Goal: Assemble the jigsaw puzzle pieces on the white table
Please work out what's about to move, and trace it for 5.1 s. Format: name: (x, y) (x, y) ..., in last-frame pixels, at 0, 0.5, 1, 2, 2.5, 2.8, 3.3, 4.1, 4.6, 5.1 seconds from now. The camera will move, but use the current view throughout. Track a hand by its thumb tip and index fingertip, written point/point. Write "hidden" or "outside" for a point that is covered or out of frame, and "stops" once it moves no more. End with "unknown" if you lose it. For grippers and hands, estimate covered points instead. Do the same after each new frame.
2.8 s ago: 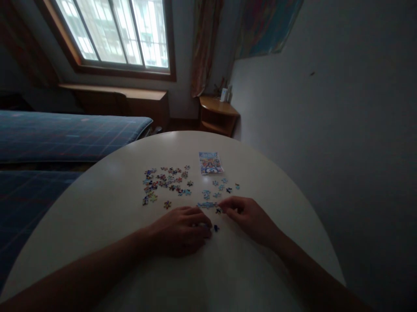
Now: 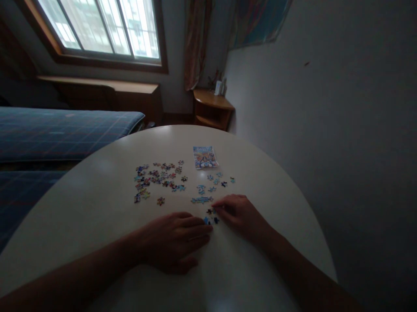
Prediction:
dark multicolored puzzle piece: (210, 211) (214, 209) (215, 209) (214, 211) (213, 214) (213, 213) (212, 214) (211, 213) (220, 208) (220, 208)
right hand: (216, 209)/(211, 209) (223, 209)/(215, 207) (222, 208)/(215, 206) (221, 210)/(215, 209) (221, 212)/(214, 212) (219, 212)/(215, 212) (221, 217)/(215, 212) (218, 214)/(213, 211) (225, 203)/(222, 202) (229, 189)/(225, 182)

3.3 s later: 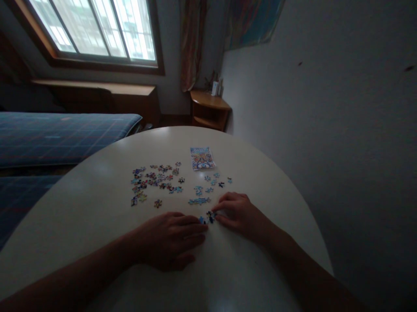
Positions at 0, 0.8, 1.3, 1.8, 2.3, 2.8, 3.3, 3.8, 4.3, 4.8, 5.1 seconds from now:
dark multicolored puzzle piece: (209, 214) (208, 213) (216, 209) stops
navy and white puzzle piece: (221, 184) (221, 184) (221, 184) (221, 184) (222, 186) (219, 190) (216, 198) (225, 187) hidden hidden hidden
blue patterned puzzle piece: (172, 191) (172, 191) (172, 191) (172, 191) (172, 191) (172, 191) (172, 191) (174, 192) (177, 193) (179, 195) (192, 202)
left hand: (195, 256)/(204, 241) (195, 255)/(203, 242) (196, 255)/(206, 243) (197, 258)/(206, 246) (195, 258)/(205, 246) (194, 253)/(202, 245) (192, 247)/(192, 244) (172, 194)/(175, 188) (170, 193)/(172, 191) (178, 195)/(175, 195) (190, 202)/(186, 206)
right hand: (218, 217)/(212, 213) (214, 214)/(210, 211) (222, 203)/(219, 202) (225, 188)/(221, 183) (223, 189)/(222, 185) (220, 193)/(218, 190) (217, 198)/(214, 196) (225, 190)/(222, 187) (227, 187)/(224, 185) (221, 189)/(218, 186) (198, 211)/(192, 196)

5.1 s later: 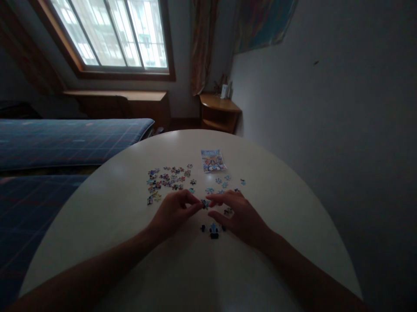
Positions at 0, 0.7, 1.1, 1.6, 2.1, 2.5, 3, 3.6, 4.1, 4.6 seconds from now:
blue patterned puzzle piece: (204, 204) (212, 210) (212, 215) (212, 222) stops
left hand: (202, 204)/(198, 208) (209, 211)/(210, 213) (207, 216)/(207, 214) (207, 228)/(208, 215) (207, 228)/(209, 217) (211, 243)/(219, 237) (210, 244)/(219, 238) (209, 248)/(219, 239) stops
right hand: (210, 213)/(205, 198) (210, 219)/(214, 212) (215, 217)/(211, 216) (219, 220)/(212, 222) (225, 216)/(218, 215) (230, 214)/(227, 210) (235, 216)/(232, 206) (239, 193)/(236, 190) (240, 195)/(238, 189) (239, 195)/(240, 191)

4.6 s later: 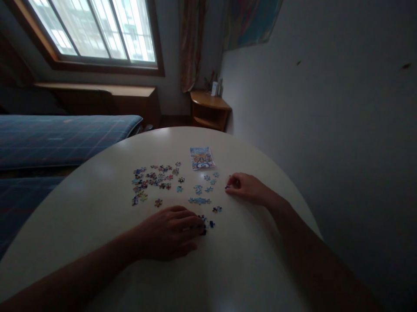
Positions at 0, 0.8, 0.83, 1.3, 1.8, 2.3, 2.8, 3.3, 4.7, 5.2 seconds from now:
navy and white puzzle piece: (228, 186) (228, 187) (229, 188) (230, 190) (212, 205) (206, 213) (207, 214) (207, 212) (198, 203) (197, 204)
left hand: (198, 244)/(204, 234) (197, 244)/(203, 235) (197, 244)/(203, 234) (198, 244)/(204, 234) (198, 242)/(204, 233) (197, 242)/(203, 233) (197, 242)/(203, 233) (198, 242)/(204, 233) (192, 205)/(194, 205) (194, 204)/(193, 204)
right hand: (227, 191)/(229, 187) (229, 194)/(229, 188) (229, 194)/(229, 188) (230, 194)/(230, 191) (214, 205)/(212, 207) (207, 211)/(204, 211) (207, 211)/(204, 209) (209, 208)/(207, 209) (202, 205)/(201, 202) (198, 208)/(197, 205)

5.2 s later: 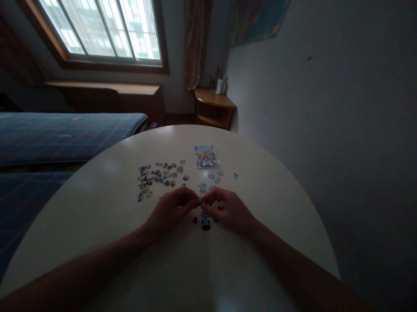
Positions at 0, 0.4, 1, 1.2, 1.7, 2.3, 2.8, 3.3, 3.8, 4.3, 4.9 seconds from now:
navy and white puzzle piece: (201, 202) (202, 212) (202, 215) (202, 214) (201, 213) (199, 213) stops
left hand: (198, 202)/(197, 202) (198, 209)/(200, 212) (197, 211)/(200, 214) (197, 211)/(198, 215) (197, 211)/(197, 214) (188, 227)/(198, 222) (191, 225)/(194, 225) (151, 175)/(151, 177) (144, 173)/(143, 173) (143, 178)/(141, 178) (143, 177)/(144, 177)
right hand: (202, 206)/(201, 203) (209, 221)/(206, 212) (208, 220)/(207, 216) (209, 222)/(207, 215) (208, 220)/(208, 215) (210, 223)/(204, 217) (211, 220)/(203, 210) (220, 202)/(212, 197) (227, 196)/(221, 193) stops

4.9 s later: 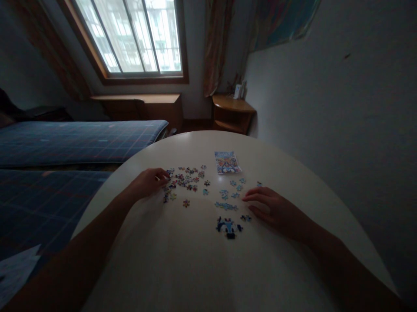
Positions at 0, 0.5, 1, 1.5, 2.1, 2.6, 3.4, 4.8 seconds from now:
dark multicolored puzzle piece: (246, 218) (246, 218) (246, 218) (246, 218) (246, 218) (245, 218) (248, 210) (236, 220)
dark blue and orange puzzle piece: (167, 179) (187, 185) (204, 213) (204, 213) (204, 215) (204, 214) (204, 214) hidden
left hand: (168, 181)/(168, 180) (187, 188)/(186, 187) (192, 197)/(196, 197) (201, 214)/(205, 209) (200, 215)/(203, 212) (199, 214)/(203, 214) (199, 214)/(201, 212) (226, 234)/(228, 234)
right hand: (251, 206)/(243, 203) (251, 206)/(243, 203) (251, 207)/(243, 203) (251, 207)/(244, 204) (251, 208)/(243, 204) (247, 220)/(243, 214) (251, 208)/(246, 205) (240, 221)/(234, 219)

